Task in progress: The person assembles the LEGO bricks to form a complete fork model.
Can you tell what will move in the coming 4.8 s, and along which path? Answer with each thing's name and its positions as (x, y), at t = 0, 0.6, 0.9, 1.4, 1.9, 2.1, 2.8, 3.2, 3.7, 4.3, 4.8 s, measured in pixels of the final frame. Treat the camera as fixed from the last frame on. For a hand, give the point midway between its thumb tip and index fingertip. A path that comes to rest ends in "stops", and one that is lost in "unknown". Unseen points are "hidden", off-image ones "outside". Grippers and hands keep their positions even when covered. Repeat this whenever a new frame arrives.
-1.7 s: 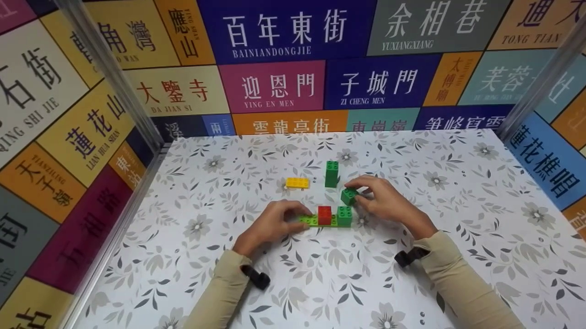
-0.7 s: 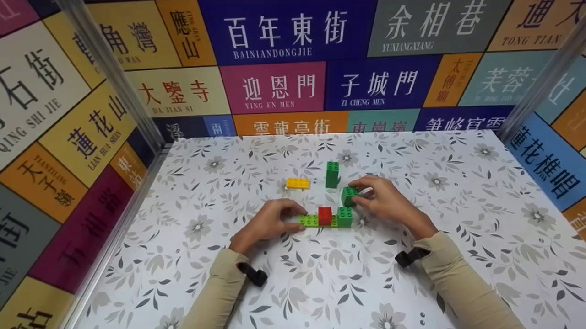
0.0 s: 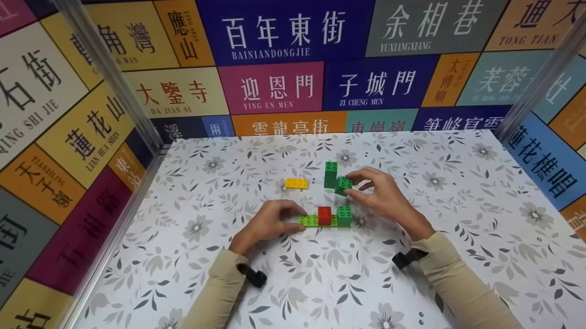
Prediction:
small green square brick: (343, 186) (331, 190) (324, 194) (314, 203) (309, 208) (308, 210) (307, 215) stops
right hand: (350, 181) (338, 186) (332, 189) (322, 197) (316, 203) (315, 205) (313, 209) stops

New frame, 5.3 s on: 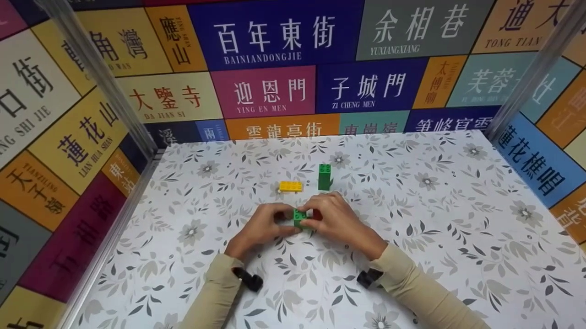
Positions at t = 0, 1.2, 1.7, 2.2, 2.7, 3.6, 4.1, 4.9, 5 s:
flat yellow plate: (290, 186) (290, 186) (290, 186) (290, 186) (290, 186) (291, 186) (293, 187) (294, 196) (296, 197)
left hand: (305, 221) (305, 221) (305, 220) (297, 207) (287, 184) (290, 181) (290, 183) (293, 193) (295, 195)
right hand: (305, 213) (338, 219) (342, 221) (342, 221) (342, 222) (341, 220) (342, 221) (342, 214) (343, 210)

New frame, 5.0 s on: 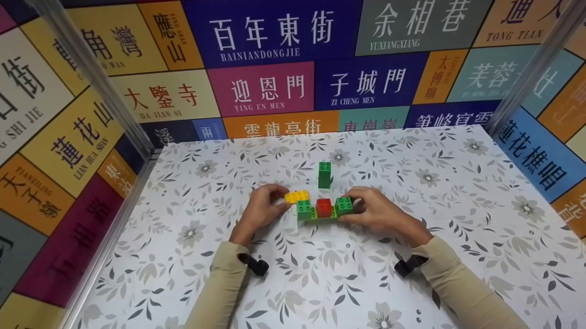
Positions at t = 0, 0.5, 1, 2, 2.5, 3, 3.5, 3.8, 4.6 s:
small green square brick: (304, 209) (307, 197) (307, 196) (305, 200) (304, 204) (305, 207) stops
lime plate with red and green bricks: (323, 210) (327, 199) (328, 198) (325, 201) (325, 206) (325, 209) stops
flat yellow plate: (297, 196) (311, 210) (323, 215) (324, 219) stops
left hand: (295, 194) (307, 203) (320, 211) (308, 202) (308, 206) (310, 210) stops
right hand: (344, 209) (348, 197) (349, 197) (347, 201) (347, 205) (346, 209) stops

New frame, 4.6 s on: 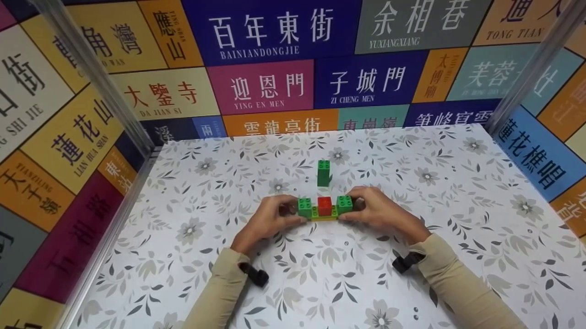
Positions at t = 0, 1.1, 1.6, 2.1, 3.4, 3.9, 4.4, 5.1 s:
left hand: (310, 210) (311, 211) (311, 210) (311, 209) (313, 171) (324, 160) (327, 164) (316, 170)

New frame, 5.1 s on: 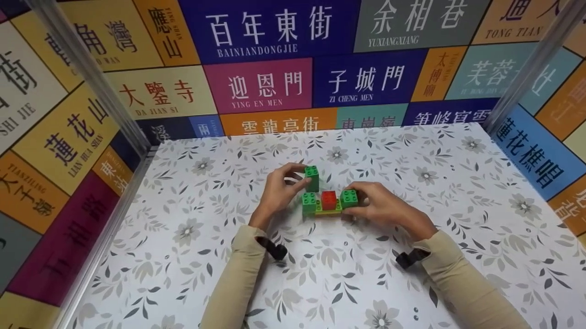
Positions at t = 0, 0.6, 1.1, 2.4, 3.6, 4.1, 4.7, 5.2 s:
small green square brick: (309, 202) (310, 184) (309, 175) (306, 176) (305, 180) (306, 181) (306, 181) (308, 175)
lime plate with red and green bricks: (329, 203) (331, 186) (332, 178) (328, 182) (326, 183) (327, 184) (327, 184) (328, 178)
flat yellow plate: (329, 213) (331, 197) (331, 190) (327, 194) (326, 195) (327, 195) (327, 195) (328, 189)
tall green brick column: (312, 178) (311, 198) (324, 201) (326, 204) (326, 204) (327, 205) (326, 206) (329, 201)
left hand: (315, 169) (313, 180) (325, 192) (311, 177) (310, 184) (311, 185) (311, 185) (310, 176)
right hand: (349, 201) (354, 184) (354, 176) (350, 182) (350, 179) (351, 182) (350, 183) (355, 168)

